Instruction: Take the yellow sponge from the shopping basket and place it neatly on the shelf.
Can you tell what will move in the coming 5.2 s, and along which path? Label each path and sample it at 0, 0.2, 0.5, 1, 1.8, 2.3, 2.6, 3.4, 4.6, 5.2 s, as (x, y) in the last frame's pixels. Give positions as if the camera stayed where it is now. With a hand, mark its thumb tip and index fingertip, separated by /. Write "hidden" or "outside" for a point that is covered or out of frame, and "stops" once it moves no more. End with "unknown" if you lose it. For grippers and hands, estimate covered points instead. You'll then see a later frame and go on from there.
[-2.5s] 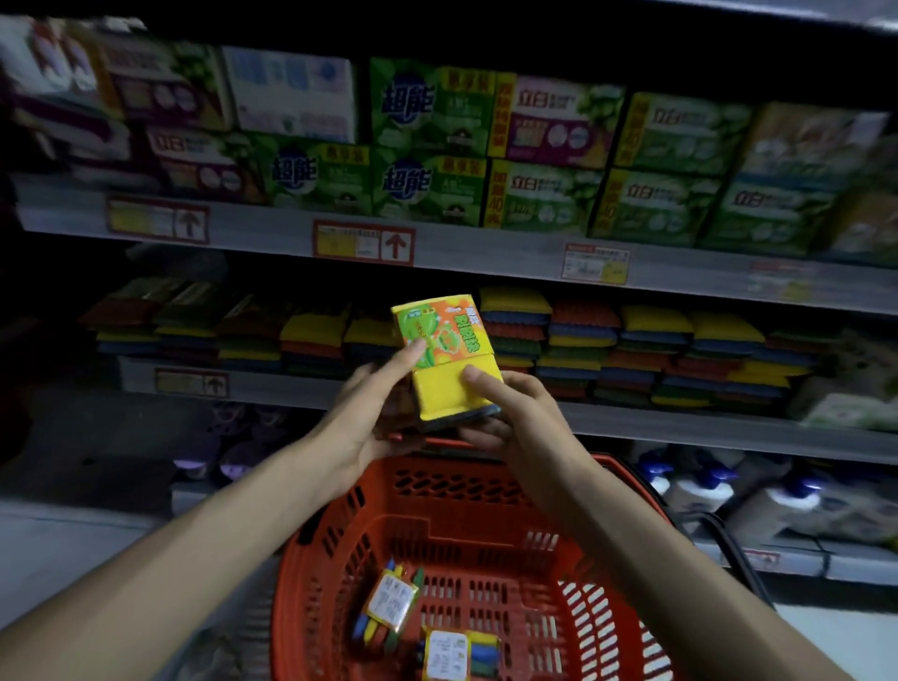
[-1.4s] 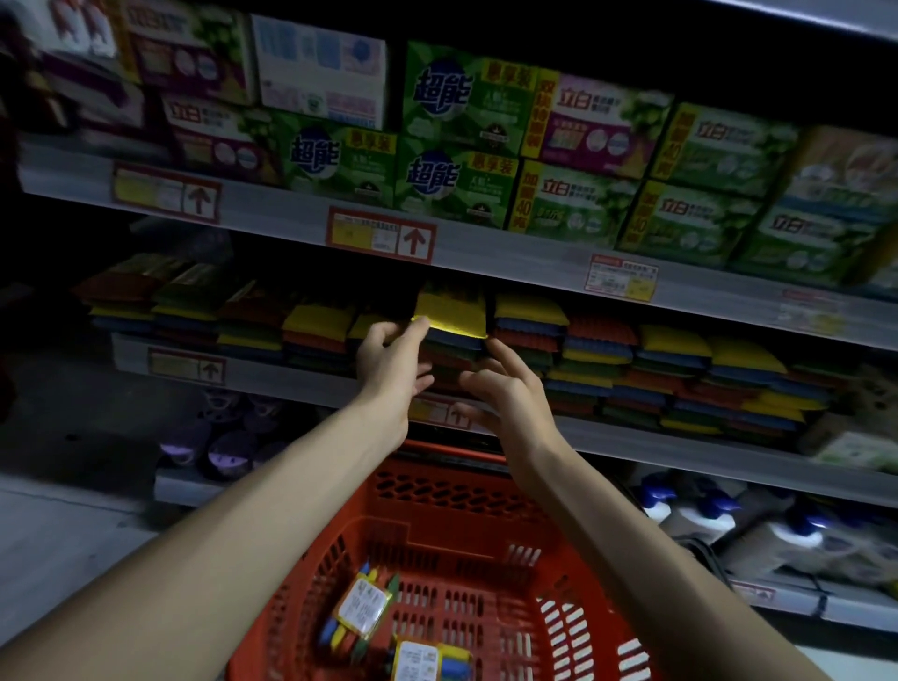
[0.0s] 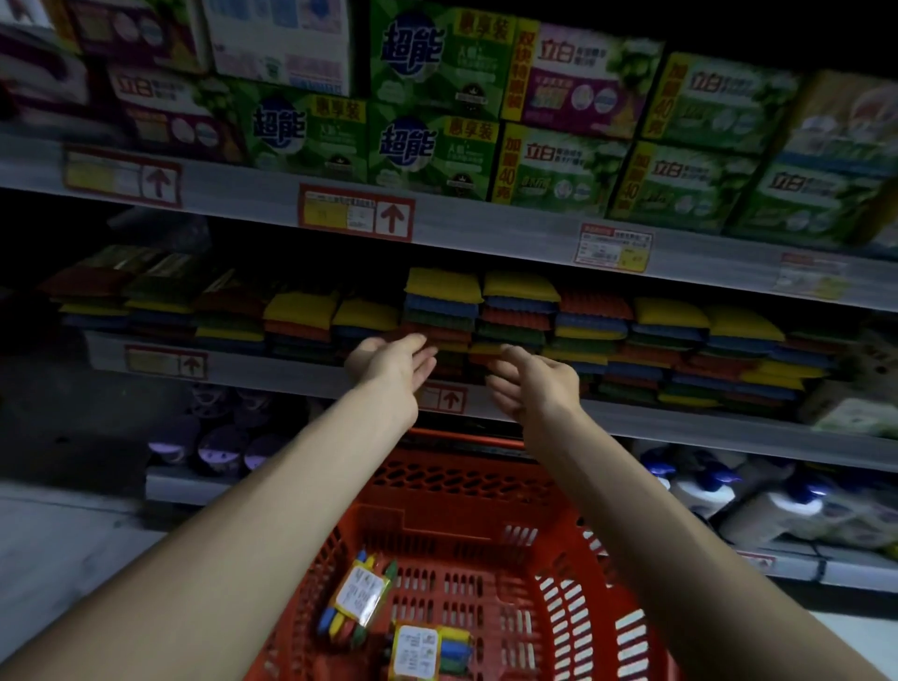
left hand: (423, 345)/(400, 340) (422, 344)/(398, 338) (421, 339)/(377, 333) (419, 343)/(405, 338) (419, 345)/(409, 346) (427, 346)/(407, 350) (431, 346)/(409, 349) (506, 350)/(498, 351) (577, 381)/(585, 379) (631, 414)/(633, 398)
right hand: (506, 353)/(497, 358) (506, 346)/(499, 354) (504, 345)/(519, 358) (507, 348)/(515, 353) (513, 354)/(502, 360) (520, 360)/(529, 369) (518, 356)/(519, 364) (587, 361)/(578, 370) (647, 369)/(667, 379) (703, 380)/(691, 384)

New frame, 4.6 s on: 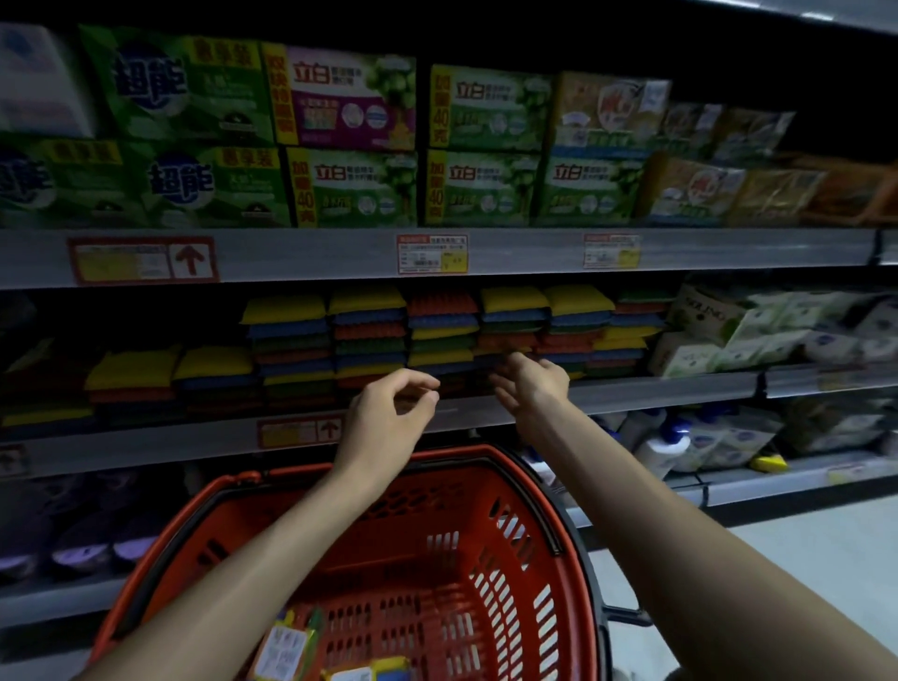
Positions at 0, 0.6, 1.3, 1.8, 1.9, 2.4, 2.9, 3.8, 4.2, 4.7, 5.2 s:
left hand: (433, 386)/(441, 382) (485, 408)/(485, 392) (556, 361)/(539, 336) (563, 368)/(564, 343) (572, 368)/(585, 349) (603, 362)/(582, 336) (608, 364)/(590, 337) (615, 367)/(603, 365) (611, 377)/(590, 361) (606, 381)/(585, 361) (608, 383)/(583, 359)
right hand: (508, 357)/(533, 361) (557, 357)/(552, 362) (591, 352)/(600, 343) (610, 351)/(606, 344) (622, 355)/(620, 347) (643, 343)/(648, 333) (653, 348)/(651, 333) (652, 366)/(659, 353) (660, 358)/(652, 349) (653, 357)/(644, 349) (652, 356)/(645, 361)

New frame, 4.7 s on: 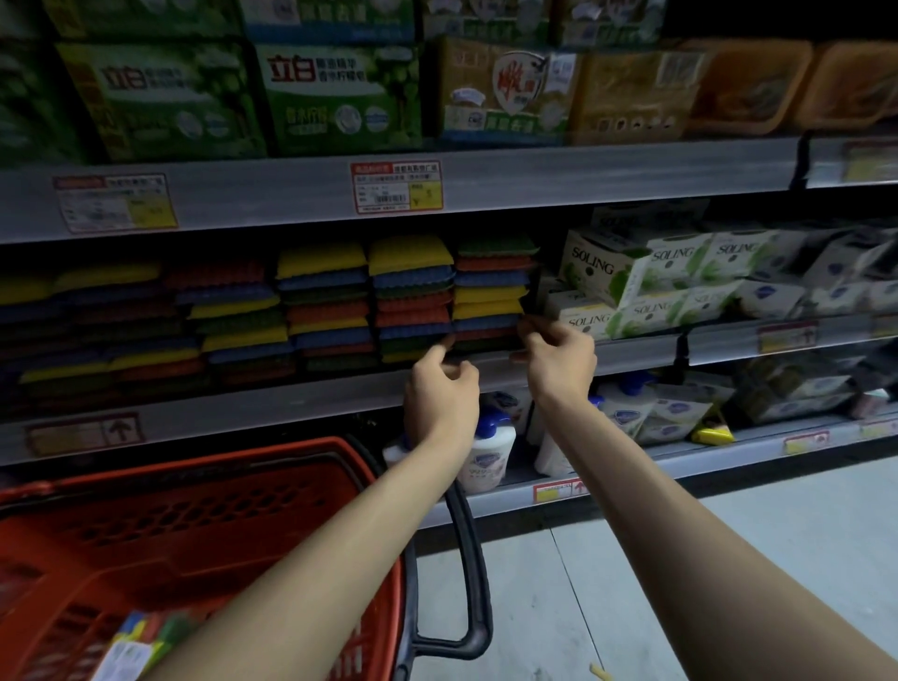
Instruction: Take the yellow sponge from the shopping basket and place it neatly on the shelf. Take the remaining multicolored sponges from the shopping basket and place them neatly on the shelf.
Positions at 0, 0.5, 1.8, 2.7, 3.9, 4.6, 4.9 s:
left hand: (464, 358)/(447, 333) (467, 360)/(445, 331) (478, 343)/(448, 305) (467, 337)/(439, 304) outside outside/(4, 604) outside/(0, 639)
right hand: (527, 325)/(521, 316) (527, 323)/(524, 330) (516, 344)/(510, 306) (515, 339)/(507, 302) (121, 536)/(149, 408) outside/(156, 620) outside/(154, 659)

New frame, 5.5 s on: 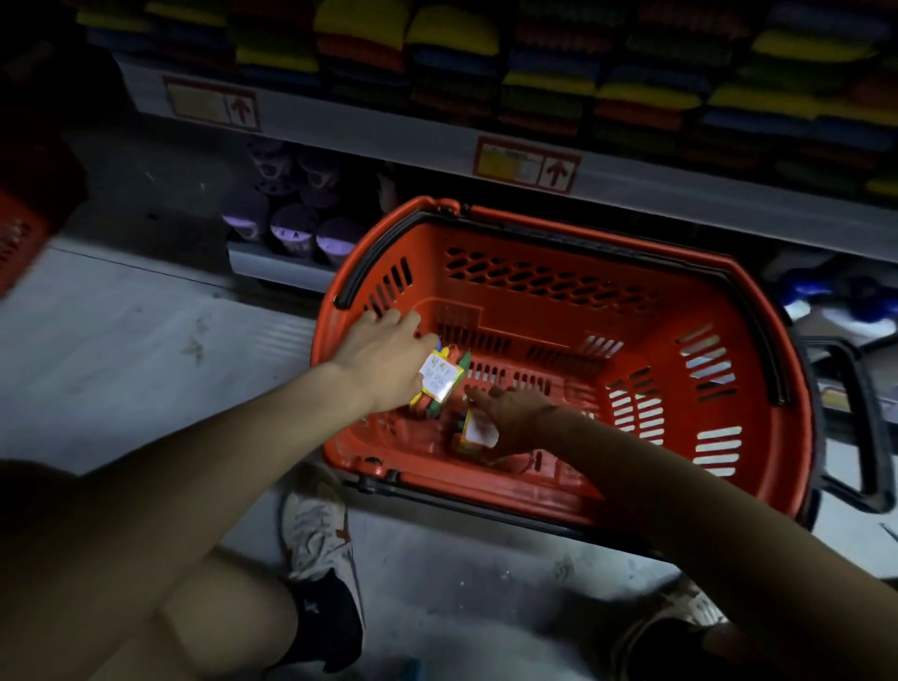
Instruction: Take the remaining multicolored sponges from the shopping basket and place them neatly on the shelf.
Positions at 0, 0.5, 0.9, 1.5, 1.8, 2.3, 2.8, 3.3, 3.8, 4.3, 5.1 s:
green-faced multicolored sponge pack: (439, 381) (443, 384) (445, 379) (477, 370) (503, 319) (455, 329) (461, 346) (553, 337) (654, 270) (616, 263) (662, 283)
red-faced multicolored sponge pack: (484, 434) (525, 385) (591, 396) (615, 388) (622, 367) (678, 401) (700, 407) (712, 418) (733, 385) (796, 423) (740, 500)
left hand: (420, 370)/(430, 330) (455, 371)/(449, 331) (461, 390)/(439, 344) (472, 397)/(476, 315) (514, 372)/(485, 291) (460, 393)/(442, 294) (468, 411)/(448, 313) (571, 401)/(533, 323) (666, 276)/(626, 220) (645, 274)/(572, 213) (673, 318)/(623, 206)
right hand: (487, 458)/(471, 383) (532, 414)/(533, 364) (606, 438)/(600, 356) (627, 423)/(621, 312) (621, 411)/(644, 313) (684, 418)/(732, 320) (688, 438)/(741, 342) (718, 426)/(745, 330) (738, 337)/(772, 255) (791, 354)/(776, 259) (706, 452)/(734, 254)

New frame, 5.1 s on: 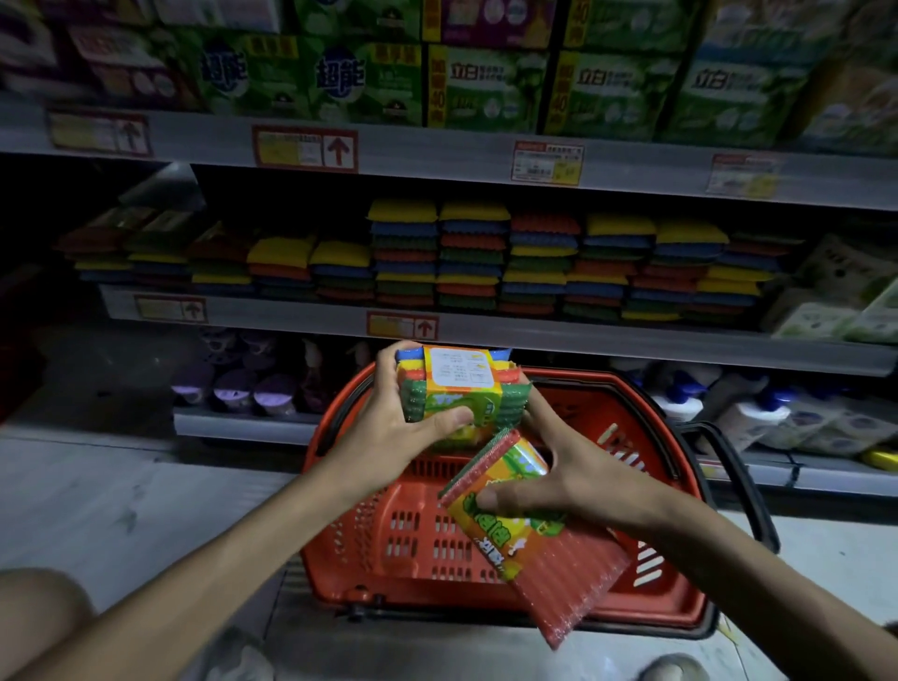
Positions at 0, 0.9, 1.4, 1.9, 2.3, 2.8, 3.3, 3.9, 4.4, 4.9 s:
green-faced multicolored sponge pack: (460, 393) (402, 358) (339, 310) (308, 247) (323, 230) (328, 233) (335, 227) stops
red-faced multicolored sponge pack: (530, 534) (523, 489) (409, 431) (337, 354) (347, 358) (345, 351) (359, 364) (406, 378) (411, 378) (410, 365)
left hand: (465, 414)/(428, 351) (409, 344)/(375, 294) (314, 288)/(295, 284) (293, 261)/(267, 265) (298, 231)/(288, 250) (288, 249)/(295, 243) (309, 256)/(282, 263) (312, 266)/(287, 256) (313, 265)/(290, 259) (330, 283)/(336, 299)
right hand: (485, 497)/(479, 372) (450, 401)/(458, 354) (362, 345)/(371, 339) (304, 272)/(319, 297) (315, 275)/(350, 249) (313, 269)/(361, 243) (318, 278)/(359, 242) (373, 296)/(399, 269) (377, 295)/(399, 275) (401, 274)/(409, 291)

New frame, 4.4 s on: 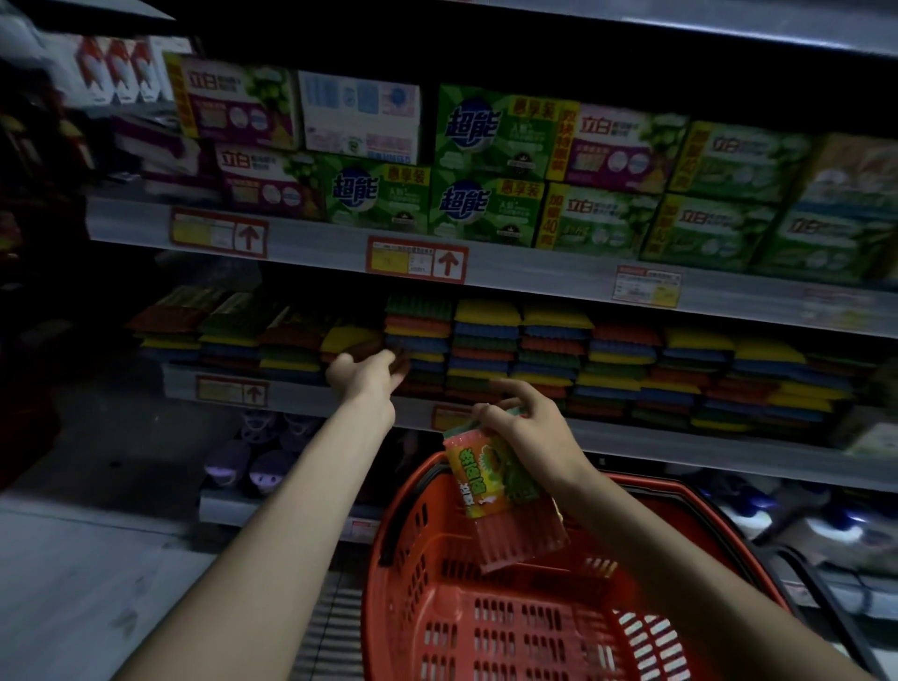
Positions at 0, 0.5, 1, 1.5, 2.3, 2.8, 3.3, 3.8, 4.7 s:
red-faced multicolored sponge pack: (504, 491) (512, 482) (548, 530) (545, 497) (538, 496) (534, 478) (572, 487) (595, 471) (556, 494)
left hand: (392, 359)/(365, 350) (439, 392)/(434, 405) (537, 577)/(509, 495) (532, 550)/(515, 459) (513, 461)/(519, 470) (493, 440)/(508, 459) (532, 435)/(528, 461) (544, 418)/(545, 410) (531, 430)/(517, 450)
right hand: (474, 402)/(487, 378) (510, 387)/(507, 399) (579, 450)/(550, 453) (588, 470)/(569, 450) (598, 472)/(570, 445) (592, 502)/(599, 430) (604, 482)/(598, 436) (637, 448)/(604, 448) (640, 472)/(619, 480)

